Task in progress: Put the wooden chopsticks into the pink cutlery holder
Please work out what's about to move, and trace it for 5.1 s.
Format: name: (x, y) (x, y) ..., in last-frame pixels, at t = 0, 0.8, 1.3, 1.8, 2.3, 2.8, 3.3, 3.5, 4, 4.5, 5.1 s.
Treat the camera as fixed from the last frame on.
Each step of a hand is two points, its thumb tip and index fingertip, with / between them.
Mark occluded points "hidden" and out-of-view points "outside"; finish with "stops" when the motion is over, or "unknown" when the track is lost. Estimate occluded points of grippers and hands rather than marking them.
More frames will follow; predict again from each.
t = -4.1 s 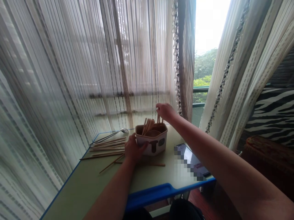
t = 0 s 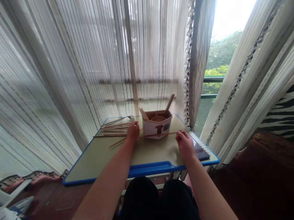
brown wooden chopstick: (159, 134) (165, 131) (160, 121) (174, 87) (173, 87) (167, 101) (168, 102) (165, 102) stops
brown wooden chopstick: (120, 142) (120, 142) (120, 142) (120, 142) (120, 142) (120, 142) (120, 142) (120, 142) (120, 142) (120, 138) (119, 135)
left hand: (137, 124)/(138, 122) (141, 126)/(142, 124) (141, 126)/(142, 123) (141, 126)/(142, 123) (141, 125)/(141, 123) (141, 125)/(141, 123) (140, 126)/(141, 123) (139, 126)/(140, 123) (116, 128)/(116, 125) (103, 128)/(101, 127) (89, 132)/(91, 133)
right hand: (179, 131)/(179, 131) (180, 107)/(176, 109) (159, 115)/(156, 118) (170, 88)/(169, 94) (169, 89)/(169, 93) (166, 100)/(168, 102) (171, 95)/(171, 96) (168, 96)/(172, 92) (137, 129)/(137, 129) unknown

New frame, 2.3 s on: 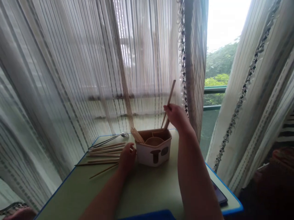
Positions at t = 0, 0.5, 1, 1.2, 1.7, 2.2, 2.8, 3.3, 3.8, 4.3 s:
brown wooden chopstick: (168, 105) (163, 122) (164, 124) (160, 124) (160, 124) (160, 124) (160, 124) hidden hidden hidden
brown wooden chopstick: (106, 170) (106, 170) (106, 170) (106, 170) (106, 170) (105, 168) (104, 166) (111, 147) (165, 92) (165, 104)
left hand: (134, 148)/(134, 145) (134, 149)/(134, 145) (134, 150)/(134, 145) (132, 149)/(133, 145) (103, 153)/(104, 149) (86, 156)/(85, 154) (68, 162)/(71, 162) (94, 153)/(94, 152) (124, 142)/(120, 140) (138, 150)/(135, 141)
right hand: (165, 106)/(166, 110) (162, 118)/(165, 120) (168, 112)/(169, 113) (165, 113)/(169, 108) (124, 161)/(126, 160) unknown

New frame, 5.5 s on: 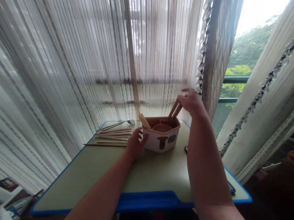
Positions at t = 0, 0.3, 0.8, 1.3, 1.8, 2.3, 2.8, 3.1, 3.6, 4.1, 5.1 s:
brown wooden chopstick: (107, 145) (107, 145) (107, 145) (107, 145) (107, 145) (112, 145) (124, 135) (127, 131) (126, 134) (185, 83) (175, 101)
left hand: (147, 136)/(143, 129) (147, 136)/(144, 130) (147, 136)/(144, 130) (126, 135)/(123, 134) (105, 134)/(102, 136) (102, 130)/(103, 132) (111, 129)/(113, 134) (114, 130)/(115, 136) (113, 132)/(115, 136) (129, 128)/(130, 127) (145, 136)/(142, 128)
right hand: (180, 96)/(181, 92) (177, 98)/(178, 95) (178, 100)/(179, 96) (141, 128)/(140, 123) (127, 152)/(125, 148) (133, 152)/(132, 151) (141, 126)/(142, 128) (138, 115)/(137, 117) (125, 124)/(125, 126) (176, 86)/(173, 95) (170, 105)/(173, 107)

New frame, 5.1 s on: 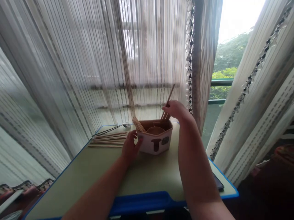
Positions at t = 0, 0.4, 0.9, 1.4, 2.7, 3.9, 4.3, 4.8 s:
brown wooden chopstick: (167, 104) (164, 112) hidden hidden hidden hidden hidden hidden
pale wooden chopstick: hidden hidden hidden (103, 149) (124, 133) (144, 116) (155, 118) (154, 125)
left hand: (140, 139)/(137, 131) (141, 138)/(137, 131) (131, 131)/(129, 128) (98, 141)/(100, 137) (103, 134)/(105, 136) (112, 135)/(114, 136) (121, 131)/(122, 131) (134, 136)/(133, 135)
right hand: (163, 108)/(166, 110) (166, 102)/(166, 97) (158, 102)/(158, 99) (115, 150)/(114, 151) (122, 121)/(123, 120) (147, 102)/(150, 106) (153, 108)/(156, 111) (152, 115)/(152, 116)

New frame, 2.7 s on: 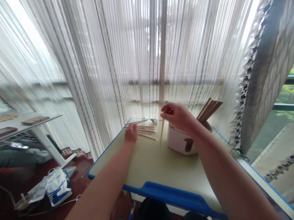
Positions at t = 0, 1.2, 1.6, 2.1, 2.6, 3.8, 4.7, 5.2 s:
pale wooden chopstick: (163, 125) (187, 111) (197, 114) (191, 123) (188, 122) stops
bunch of pale wooden chopsticks: (144, 131) (144, 131) (144, 131) (144, 131) (144, 131) (137, 132) (144, 143) (145, 144)
left hand: (136, 124)/(137, 126) (144, 126)/(144, 127) (153, 123)/(154, 124) (164, 131)/(163, 129) (155, 129)/(153, 124) (124, 129)/(125, 125) stops
right hand: (162, 114)/(162, 113) (193, 96)/(193, 102) (196, 104)/(198, 108) (190, 112)/(190, 113) (178, 111)/(178, 110) (139, 134)/(143, 129) (155, 145)/(156, 147) (157, 143)/(156, 145)

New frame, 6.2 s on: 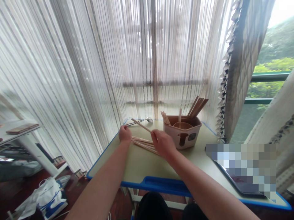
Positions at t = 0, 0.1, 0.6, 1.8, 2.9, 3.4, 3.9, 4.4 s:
pale wooden chopstick: (144, 127) (152, 118) (190, 103) (172, 119) stops
pale wooden chopstick: hidden hidden hidden hidden (154, 131) (189, 96) (173, 107) (170, 111)
left hand: (127, 127)/(128, 126) (130, 126)/(131, 125) (154, 121)/(155, 121) (149, 123)/(148, 124) (125, 119)/(125, 118) (149, 122)/(149, 123) stops
right hand: (153, 133)/(153, 135) (162, 127)/(161, 127) (189, 111)/(187, 112) (168, 124)/(168, 121) (160, 139)/(160, 143) (184, 112)/(180, 113) (179, 121)/(177, 120) (177, 122)/(178, 122)

